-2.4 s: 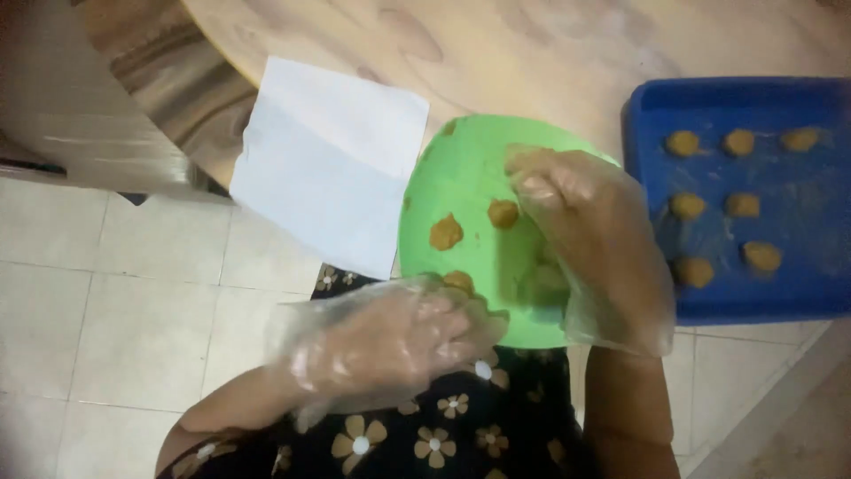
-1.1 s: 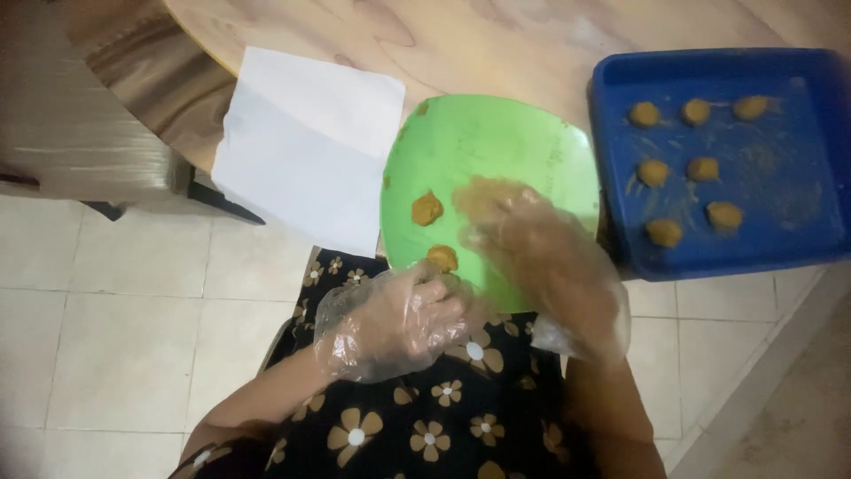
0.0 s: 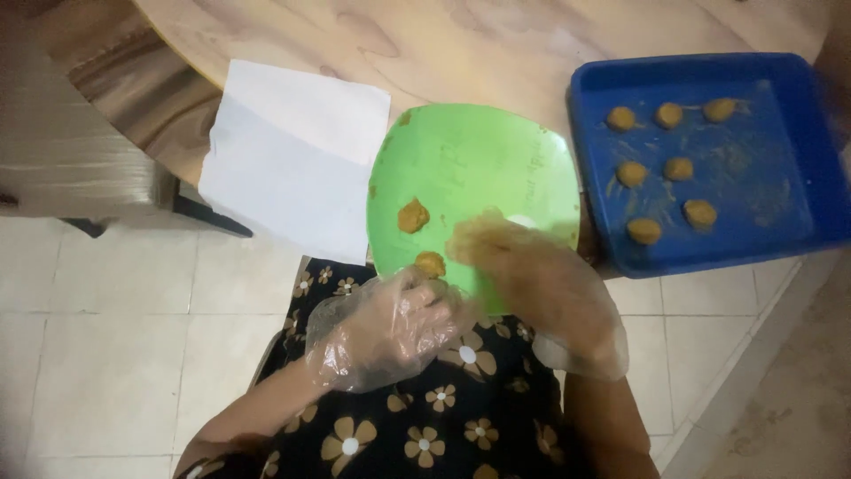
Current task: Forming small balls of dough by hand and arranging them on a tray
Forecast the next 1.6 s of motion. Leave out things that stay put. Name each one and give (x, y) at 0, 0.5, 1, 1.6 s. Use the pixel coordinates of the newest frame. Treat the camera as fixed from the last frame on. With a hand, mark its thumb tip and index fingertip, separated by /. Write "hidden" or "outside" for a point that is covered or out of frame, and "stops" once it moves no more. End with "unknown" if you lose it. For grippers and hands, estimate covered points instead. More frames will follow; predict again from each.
left hand: (423, 340)/(455, 311) (449, 348)/(476, 353) (423, 265)/(436, 253) (441, 314)/(417, 277)
right hand: (503, 265)/(483, 248) (506, 254)/(496, 270) (499, 258)/(507, 254) (495, 259)/(488, 264)

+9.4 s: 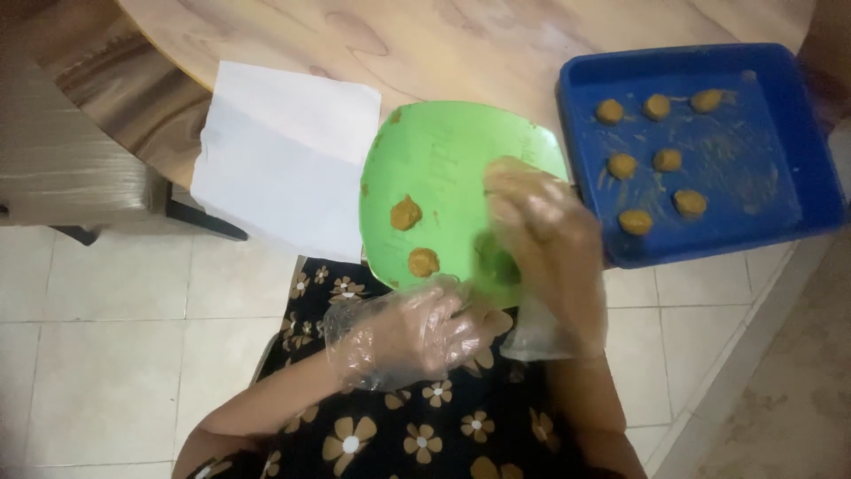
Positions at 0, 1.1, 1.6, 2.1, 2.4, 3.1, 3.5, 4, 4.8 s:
small brown dough ball: hidden hidden hidden hidden (488, 212) (476, 217) (471, 219) hidden hidden
left hand: (487, 333)/(493, 322) (492, 337)/(479, 333) (491, 330)/(494, 326) (487, 332)/(485, 327) (489, 330)/(491, 321) (490, 331)/(491, 323) (488, 329)/(489, 320) (486, 335)/(481, 328) (480, 328)/(482, 314)
right hand: (476, 215)/(469, 205) (482, 225)/(483, 217) (491, 245)/(501, 245) (468, 240)/(478, 236) (468, 236)/(478, 226) (464, 246)/(464, 232) (457, 246)/(453, 225) (465, 246)/(467, 235) (500, 242)/(495, 236)

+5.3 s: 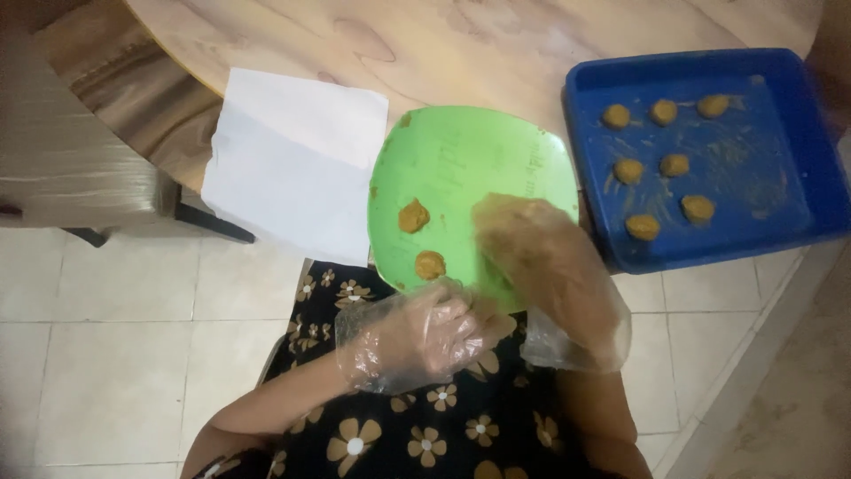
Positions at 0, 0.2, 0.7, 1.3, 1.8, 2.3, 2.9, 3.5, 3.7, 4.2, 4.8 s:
right hand: (500, 228)/(501, 231) (510, 229)/(512, 230) (486, 237)/(505, 235) (478, 246)/(479, 232) (468, 237)/(477, 229) (505, 250)/(507, 244) (496, 230)/(500, 230) (510, 229)/(517, 232) (527, 224)/(537, 230) (518, 227)/(533, 234) (470, 242)/(494, 255)

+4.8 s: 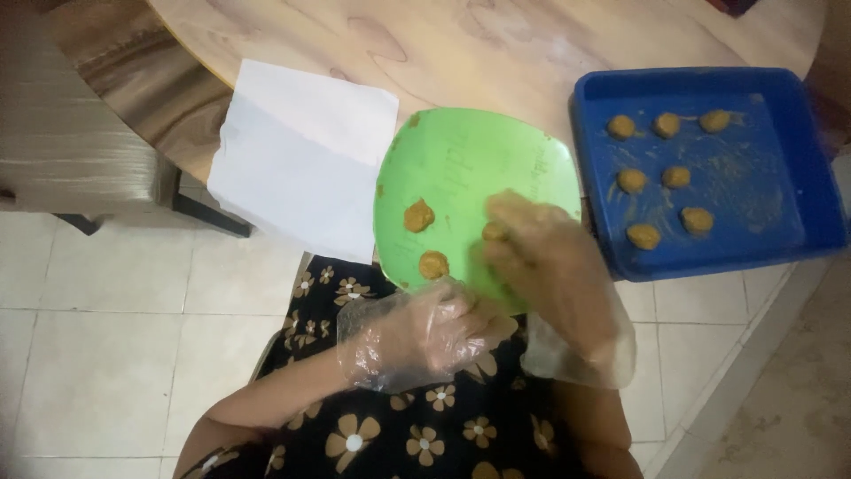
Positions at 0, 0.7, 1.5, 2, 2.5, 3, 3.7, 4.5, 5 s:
small brown dough ball: (496, 233) (499, 226) (502, 219) (503, 217) (505, 215) (500, 230) hidden hidden (494, 219)
left hand: (499, 333)/(494, 336) (498, 330)/(499, 332) (491, 333)/(494, 331) (493, 332)/(501, 331) (495, 333)/(497, 328) (503, 336)/(498, 332) (495, 332)/(495, 327) (493, 351)/(494, 326) (485, 356)/(480, 334)
right hand: (477, 242)/(499, 257) (479, 255)/(500, 264) (486, 238)/(504, 241) (494, 235)/(510, 235) (500, 241)/(513, 237) (480, 234)/(491, 225) (465, 230)/(470, 202) (474, 220)/(495, 216) (497, 212)/(496, 186)

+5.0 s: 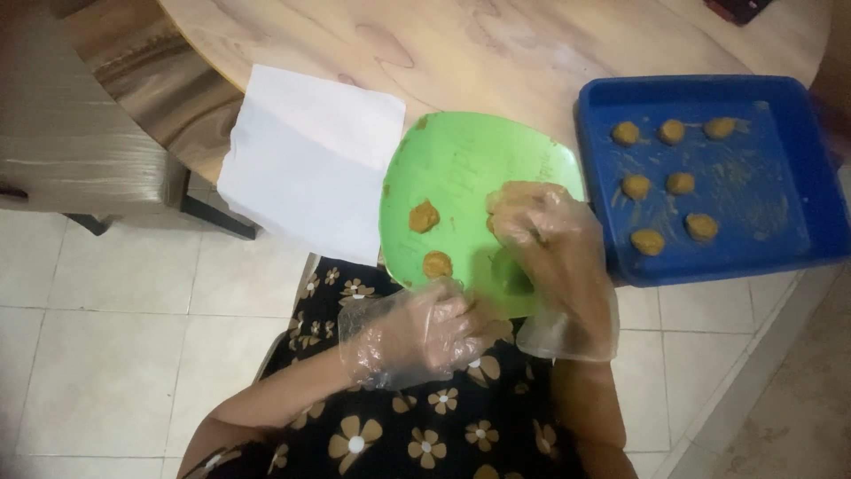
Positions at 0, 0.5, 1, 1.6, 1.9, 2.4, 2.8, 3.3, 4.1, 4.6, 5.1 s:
small brown dough ball: (496, 224) (497, 224) (504, 219) (511, 213) (511, 214) (506, 215) (508, 216) hidden hidden hidden hidden
left hand: (486, 360)/(482, 338) (485, 360)/(486, 338) (498, 345)/(496, 333) (498, 340)/(490, 334) (490, 352)/(490, 337) (489, 354)/(484, 337) (485, 346)/(482, 332) (487, 351)/(482, 339) (490, 343)/(484, 338) (490, 358)/(491, 338) (477, 347)/(481, 338)
right hand: (500, 217)/(499, 191) (492, 223)/(507, 205) (498, 230)/(502, 227) (511, 215)/(507, 205) (515, 219)/(511, 215) (510, 220)/(502, 208) (511, 215)/(505, 195) (490, 229)/(516, 231) (491, 229)/(520, 239) (488, 232)/(514, 244) (524, 229)/(540, 251)

